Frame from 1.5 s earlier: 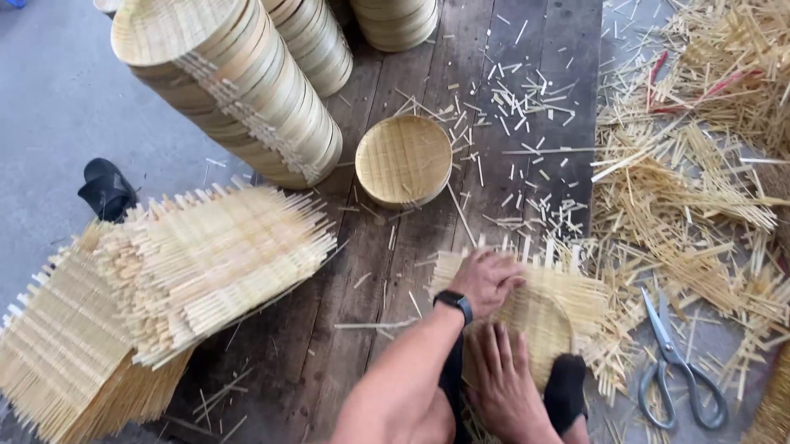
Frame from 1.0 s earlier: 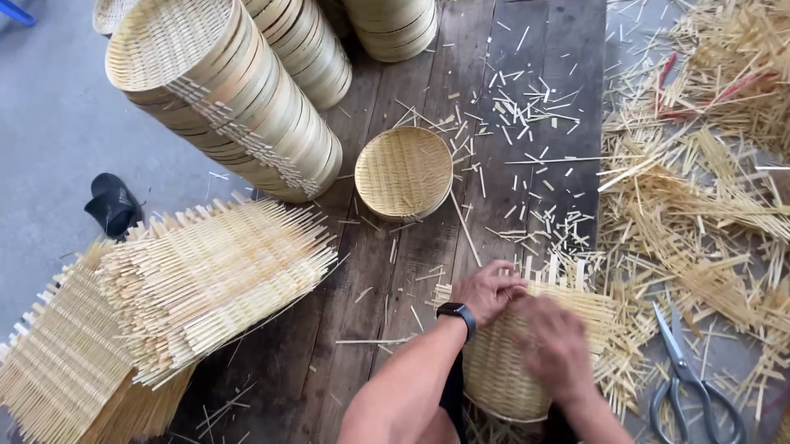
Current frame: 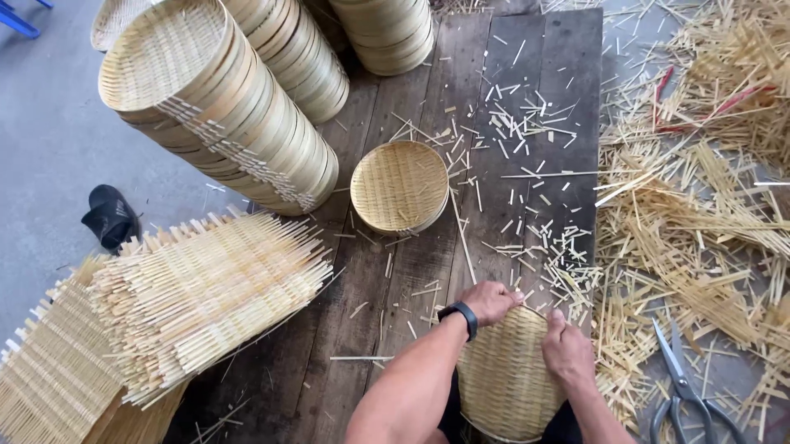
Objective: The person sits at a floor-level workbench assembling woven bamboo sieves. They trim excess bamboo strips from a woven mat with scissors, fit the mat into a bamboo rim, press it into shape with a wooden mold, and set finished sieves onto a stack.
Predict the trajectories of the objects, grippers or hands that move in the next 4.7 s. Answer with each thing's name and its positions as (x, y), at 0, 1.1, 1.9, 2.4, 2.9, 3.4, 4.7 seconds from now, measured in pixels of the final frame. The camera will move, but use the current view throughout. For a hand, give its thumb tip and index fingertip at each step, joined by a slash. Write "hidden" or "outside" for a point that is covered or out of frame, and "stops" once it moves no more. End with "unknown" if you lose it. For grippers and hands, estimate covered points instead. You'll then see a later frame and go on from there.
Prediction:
woven bamboo sieve: (511, 370) (569, 318) (556, 353) (548, 366) (543, 377) (547, 372) (546, 394)
round wooden mold: hidden (572, 336) (562, 353) (552, 367) (540, 375) (549, 370) (550, 389)
large metal scissors: (685, 392) (685, 392) (699, 435) (675, 440) (701, 390) outside (639, 402)
left hand: (525, 293)/(508, 303) (555, 337)/(543, 306) (555, 384)/(571, 336) (545, 389)/(568, 347) (517, 386)/(547, 346) (551, 396)/(544, 338) (529, 397)/(571, 367)
right hand: (558, 308)/(555, 328) (777, 433)/(789, 435) outside (653, 443)/outside (648, 401)/(642, 410) outside (655, 415)/(681, 420)

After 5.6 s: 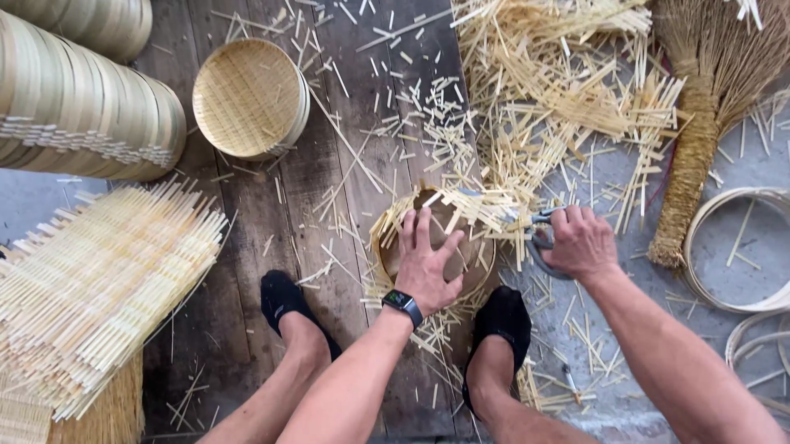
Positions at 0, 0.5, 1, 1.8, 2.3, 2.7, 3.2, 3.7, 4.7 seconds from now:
large metal scissors: (528, 223) (528, 236) (506, 222) (515, 210) (503, 217) (505, 214) (505, 218) (505, 214) (509, 225)
left hand: (459, 278)/(460, 234) (457, 278)/(461, 235) (453, 266)/(421, 218) (442, 273)/(427, 214) (423, 276)/(453, 231) (464, 278)/(457, 243) (461, 287)/(461, 254) (463, 277)/(461, 235) (440, 282)/(450, 280)
right hand: (534, 237)/(561, 225) (524, 259)/(563, 240) (538, 244)/(550, 217) (555, 216)/(555, 206) (531, 234)/(539, 211) (539, 239)/(545, 214) (546, 236)/(545, 217) (540, 217)/(543, 212) (530, 246)/(550, 234)

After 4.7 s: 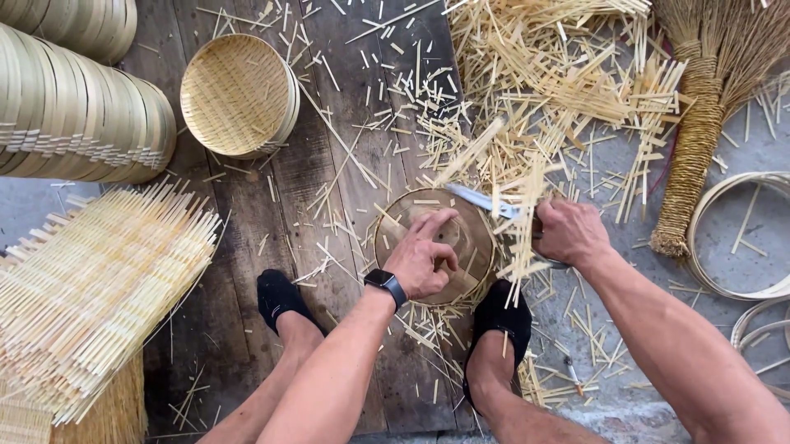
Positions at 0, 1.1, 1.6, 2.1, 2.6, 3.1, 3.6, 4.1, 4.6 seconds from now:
woven bamboo sieve: (433, 247) (436, 242) (454, 253) (452, 258) (459, 245) (447, 233) (464, 222) (410, 230) (295, 113)
round wooden mold: (434, 245) (443, 239) (462, 248) (455, 268) (461, 255) (449, 244) (471, 280) (583, 247) (467, 299)
large metal scissors: (509, 212) (574, 163) (582, 180) stops
left hand: (439, 273)/(449, 271) (415, 186)/(408, 181) (465, 186)/(451, 190) (395, 236)/(392, 236) (399, 252)/(403, 249) (407, 267)/(415, 269) (426, 248)/(436, 226) (443, 240)/(415, 209) (284, 200)/(301, 182)
right hand: (530, 232)/(551, 220) (571, 201)/(592, 192) (500, 227)/(506, 230) (506, 265)/(503, 264) (514, 268)/(501, 265) (495, 263)/(498, 264) (457, 300)/(494, 221) (614, 268)/(602, 219) (547, 296)/(515, 267)

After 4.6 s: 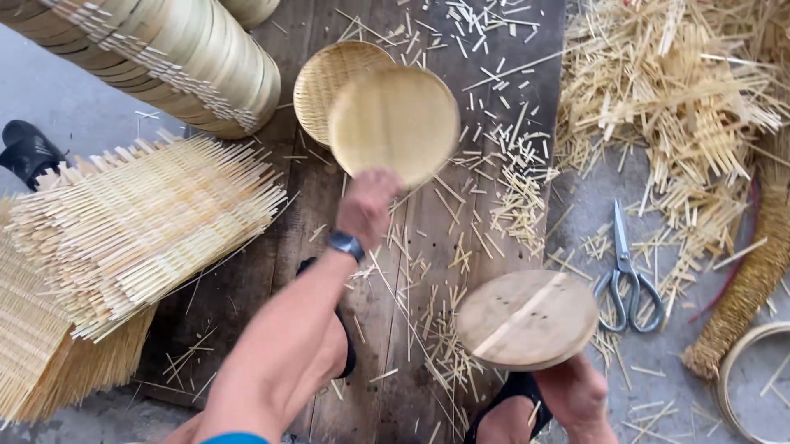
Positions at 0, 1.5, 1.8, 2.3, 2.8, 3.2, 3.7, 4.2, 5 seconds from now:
woven bamboo sieve: (394, 126) (361, 89) stops
round wooden mold: (527, 319) (450, 308) (450, 308) (450, 308) hidden hidden hidden hidden hidden
woven bamboo mat: (158, 224) (161, 207) (157, 207) (435, 221) (480, 275) (479, 276) (479, 271) (476, 269) (500, 263)
bamboo rim hoop: hidden hidden hidden hidden hidden hidden outside outside (641, 258)
left hand: (380, 189)/(398, 179) (196, 266)/(165, 227) (167, 250)/(168, 234) (388, 313)/(395, 288) (412, 272)/(386, 247) (428, 276)/(402, 221) (468, 345)/(502, 295) (468, 351)/(502, 298) (485, 205)/(513, 211)
right hand: (581, 354)/(555, 320) (505, 342)/(492, 345) (509, 342)/(492, 343) (615, 321)/(553, 302) (544, 312)/(544, 299) (542, 310)/(543, 297) (672, 349)/(679, 347) (756, 440)/(758, 438) (783, 212)/outside

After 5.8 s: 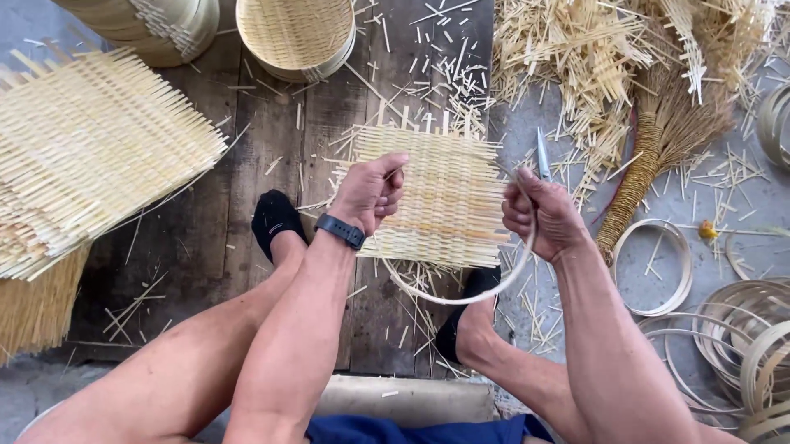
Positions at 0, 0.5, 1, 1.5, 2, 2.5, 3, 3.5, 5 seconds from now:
large metal scissors: (544, 173) (544, 173) (544, 173) (544, 173) (544, 173) (544, 173) (544, 173) (544, 173) (552, 191)
woven bamboo mat: (428, 195) (428, 195) (428, 195) (428, 195) (428, 195) (406, 166) (399, 171) (406, 195) (461, 157)
bamboo rim hoop: (457, 234) (424, 195) (412, 200) (412, 196) (407, 201) (408, 175) (399, 176) (405, 198) (455, 151)
left hand: (403, 159)/(389, 179) (359, 155)/(369, 158) (356, 188)/(353, 182) (355, 193)/(350, 184) (351, 194)/(348, 188) (402, 143)/(402, 130) (394, 139)/(395, 142) (389, 144)/(389, 149) (432, 198)/(450, 153)
right hand: (522, 171)/(518, 201) (503, 170)/(485, 188) (464, 195)/(469, 184) (464, 193)/(470, 187) (461, 188)/(468, 184) (368, 248)/(370, 197) (400, 166)/(400, 154) (453, 132)/(442, 137) (525, 206)/(535, 213)

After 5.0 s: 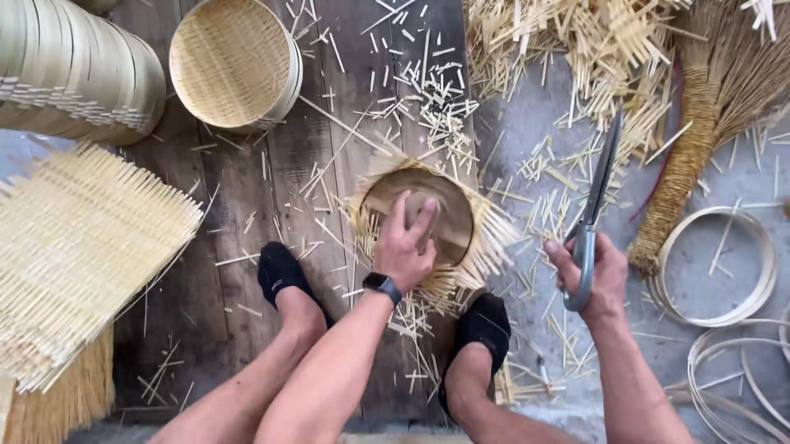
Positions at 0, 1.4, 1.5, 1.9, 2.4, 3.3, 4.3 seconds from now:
round wooden mold: (418, 222) (439, 232) (438, 235) (442, 241) (429, 251) (435, 253) (427, 249)
large metal scissors: (590, 220) (557, 228) (557, 228) (557, 228) (561, 267) (509, 222) (519, 223)
woven bamboo mat: (426, 229) (443, 237) (444, 240) (446, 241) (434, 254) (436, 258) (420, 249)
bamboo rim hoop: (417, 223) (438, 234) (438, 237) (441, 242) (429, 253) (435, 254) (427, 251)
left hand: (427, 247)/(432, 204) (457, 267)/(433, 209) (457, 267)/(434, 209) (471, 266)/(432, 211) (439, 276)/(448, 233) (432, 277)/(451, 232) (446, 283)/(447, 233)
right hand: (549, 245)/(566, 250) (507, 231)/(497, 226) (501, 231)/(497, 227) (524, 235)/(522, 235) (549, 298)/(564, 291) (527, 232)/(547, 234) (549, 232)/(562, 231)

